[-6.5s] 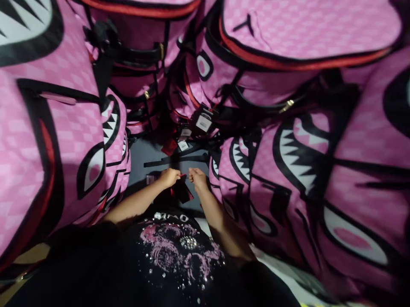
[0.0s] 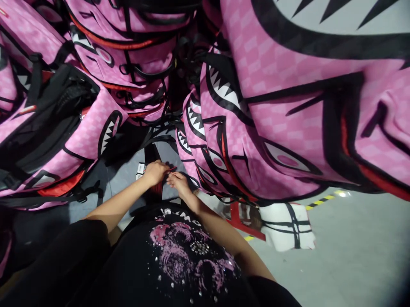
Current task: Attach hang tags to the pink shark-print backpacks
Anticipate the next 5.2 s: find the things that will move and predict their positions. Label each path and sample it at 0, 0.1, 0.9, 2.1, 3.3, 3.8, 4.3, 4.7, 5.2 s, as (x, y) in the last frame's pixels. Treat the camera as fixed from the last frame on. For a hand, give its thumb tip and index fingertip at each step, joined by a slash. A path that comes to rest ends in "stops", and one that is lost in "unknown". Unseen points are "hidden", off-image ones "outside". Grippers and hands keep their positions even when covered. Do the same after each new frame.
red and black hang tag set: (157, 188) (160, 188) (154, 190) (187, 203) hidden hidden (192, 210) stops
left hand: (166, 172)/(167, 175) (170, 173)/(173, 175) (159, 173)/(160, 173) (199, 193)/(203, 195) unknown
right hand: (169, 174)/(169, 176) (173, 174)/(174, 176) (180, 170)/(180, 171) (212, 196)/(209, 196) unknown

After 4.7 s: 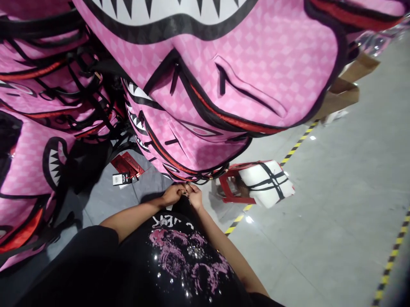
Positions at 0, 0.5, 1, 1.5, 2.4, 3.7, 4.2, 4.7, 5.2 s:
left hand: (185, 191)/(186, 194) (186, 193)/(183, 194) (186, 192)/(183, 193) (185, 193)/(183, 193) (183, 193)/(181, 192) (182, 194)/(180, 192) (182, 193)/(180, 192) (151, 175)/(152, 173) (140, 164)/(141, 165)

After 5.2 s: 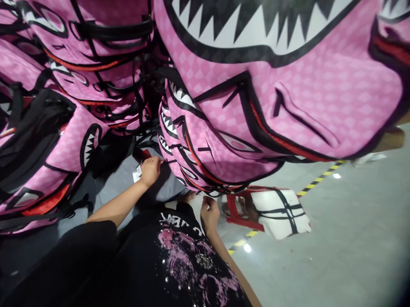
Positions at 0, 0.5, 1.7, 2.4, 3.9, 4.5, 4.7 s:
red and black hang tag set: (152, 166) (192, 196) (195, 202) (200, 204) (194, 205) stops
left hand: (162, 163)/(161, 164) (197, 188)/(197, 191) (198, 194)/(203, 193) (203, 197)/(204, 198) (199, 198)/(197, 198) stops
right hand: (204, 200)/(203, 197) (210, 197)/(208, 194) (215, 211)/(213, 209) (208, 196)/(206, 195) (203, 194)/(201, 195) stops

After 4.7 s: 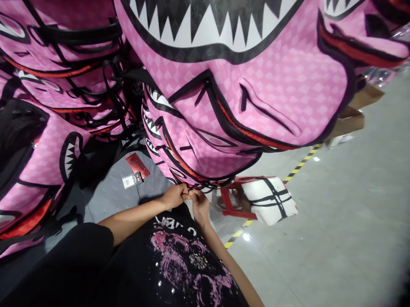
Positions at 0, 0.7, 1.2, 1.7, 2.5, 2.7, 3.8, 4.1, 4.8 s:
red and black hang tag set: (136, 173) (136, 173) (136, 173) (136, 173) (136, 173) (136, 173) (136, 173) (133, 172) (167, 190)
left hand: (188, 196)/(187, 196) (188, 195)/(187, 197) (189, 195)/(188, 196) (189, 195)/(189, 196) (188, 196)/(187, 196) (187, 194)/(187, 195) (163, 184)/(166, 182) (151, 177)/(153, 176) (174, 181)/(177, 182)
right hand: (191, 191)/(191, 194) (192, 191)/(190, 193) (193, 191)/(191, 193) (192, 192)/(191, 195) (190, 191)/(190, 194) (190, 191)/(190, 194) (190, 193)/(190, 195) (195, 194)/(195, 193) (200, 188)/(196, 181)

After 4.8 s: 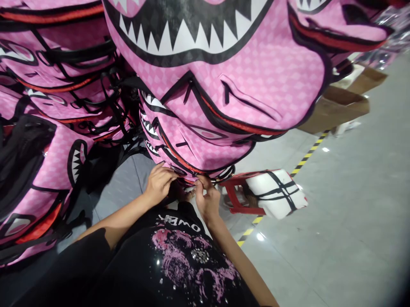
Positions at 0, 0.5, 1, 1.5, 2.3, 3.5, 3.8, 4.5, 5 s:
red and black hang tag set: (168, 186) (166, 185) (177, 186) (169, 191) (176, 191) (182, 194) (184, 194) hidden hidden
left hand: (174, 177)/(178, 178) (170, 171)/(175, 172) (185, 175)/(186, 178) (175, 192)/(180, 183) (187, 183)/(183, 181) (187, 185)/(191, 187) (189, 185)/(191, 188) stops
right hand: (199, 182)/(196, 176) (201, 181)/(199, 173) (204, 185)/(201, 184) (200, 183)/(199, 184) (193, 186)/(197, 187) (193, 180)/(193, 182) (193, 181)/(193, 184) stops

